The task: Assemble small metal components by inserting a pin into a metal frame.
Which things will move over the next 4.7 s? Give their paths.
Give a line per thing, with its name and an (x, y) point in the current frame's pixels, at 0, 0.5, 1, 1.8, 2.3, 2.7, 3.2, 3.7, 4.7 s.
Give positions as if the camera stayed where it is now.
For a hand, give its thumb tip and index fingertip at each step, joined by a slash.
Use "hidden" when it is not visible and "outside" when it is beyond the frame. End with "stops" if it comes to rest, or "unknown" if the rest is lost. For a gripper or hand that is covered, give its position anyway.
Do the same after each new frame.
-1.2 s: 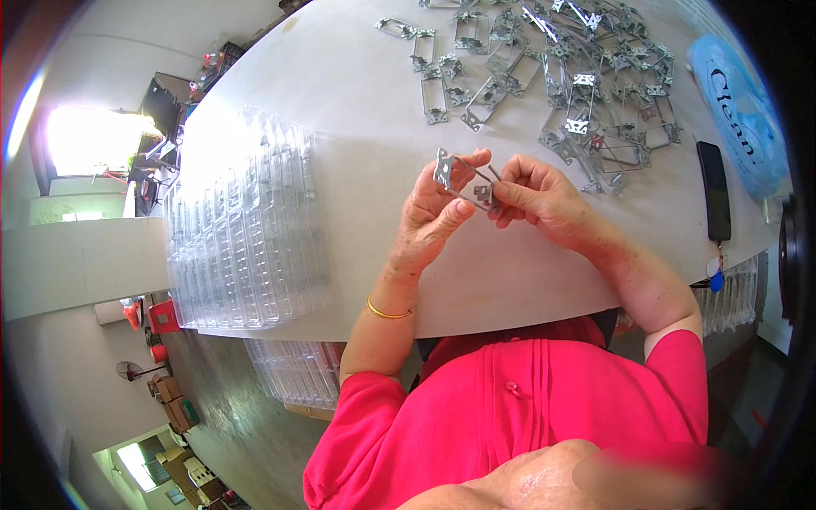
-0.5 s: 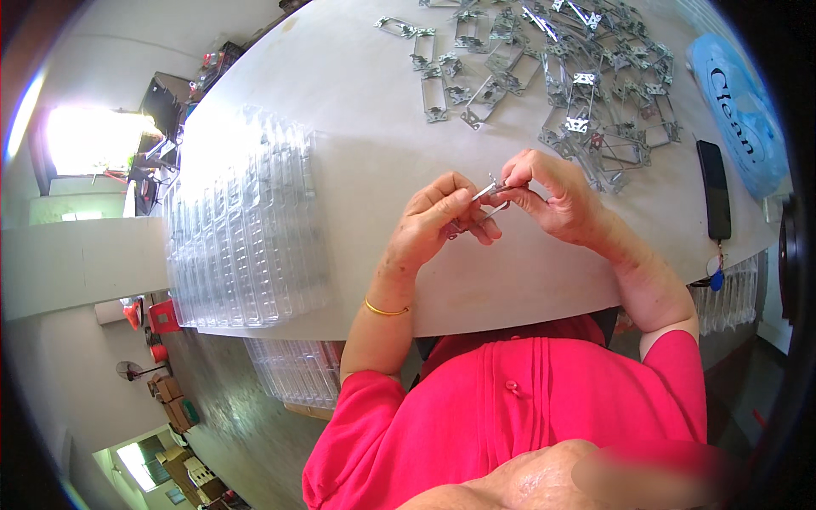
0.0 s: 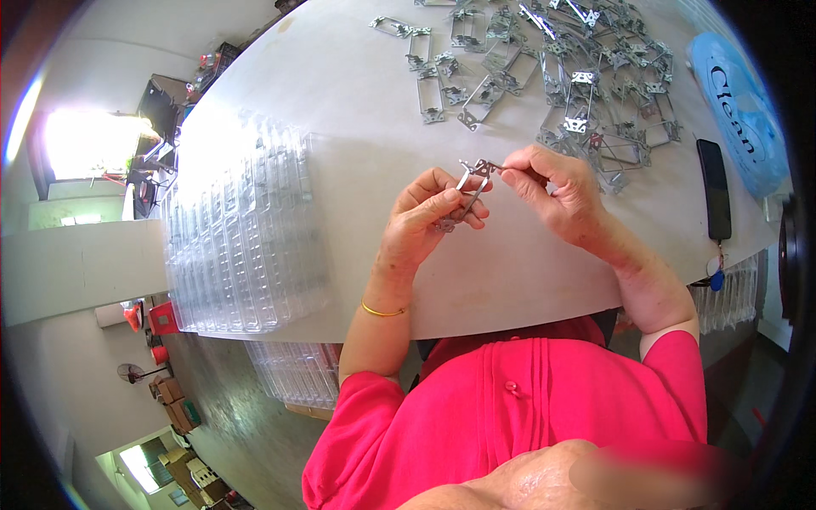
rectangular metal frame with end plates: (465, 195) (469, 187) (480, 203) (467, 195) (473, 200) (479, 204) (488, 201) (493, 219) (475, 203)
thin metal pin: (498, 167) (493, 171) (496, 182) (499, 163) (498, 164) (500, 171) (504, 178) (503, 202) (506, 167)
left hand: (449, 189)/(455, 195) (469, 201)/(468, 205) (487, 220)/(478, 221) (451, 195)/(456, 199) (460, 199)/(460, 207) (481, 216)/(471, 224) (489, 224)/(475, 230) (491, 238)/(478, 239) (458, 199)/(462, 207)
right hand: (514, 176)/(514, 173) (510, 184)/(508, 166) (503, 186)/(504, 190) (518, 166)/(521, 165) (516, 168)/(524, 175) (513, 159)/(523, 195) (515, 158)/(496, 180) (505, 190)/(505, 200) (530, 165)/(538, 161)

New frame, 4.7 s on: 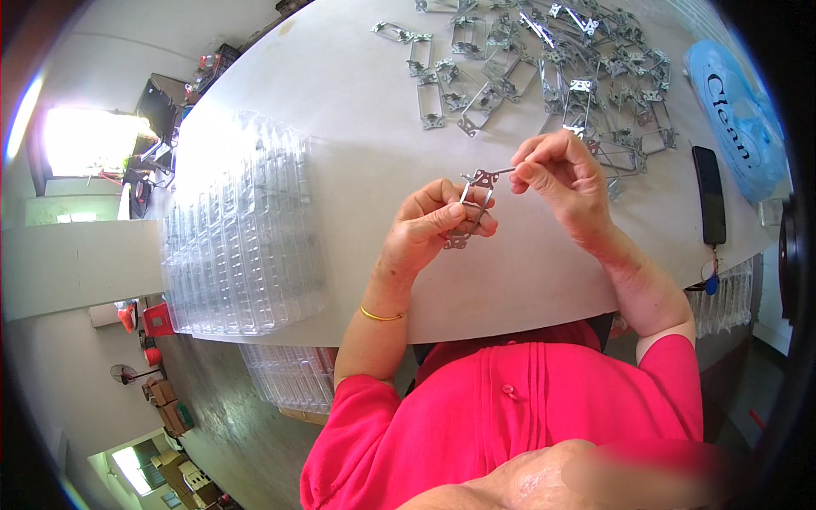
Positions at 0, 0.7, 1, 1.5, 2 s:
rectangular metal frame with end plates: (472, 207) (492, 190) (491, 182) (488, 165) (484, 171)
thin metal pin: (504, 171) (512, 191) (536, 126) (522, 158) (508, 189)
left hand: (455, 202)/(459, 211) (492, 213)/(482, 216) (495, 208)/(484, 206) (476, 181)/(466, 167) (486, 188)/(485, 186)
right hand: (527, 169)/(536, 165) (522, 189)/(542, 214) (543, 137)/(541, 158) (519, 178)/(517, 181) (511, 198)/(503, 197)

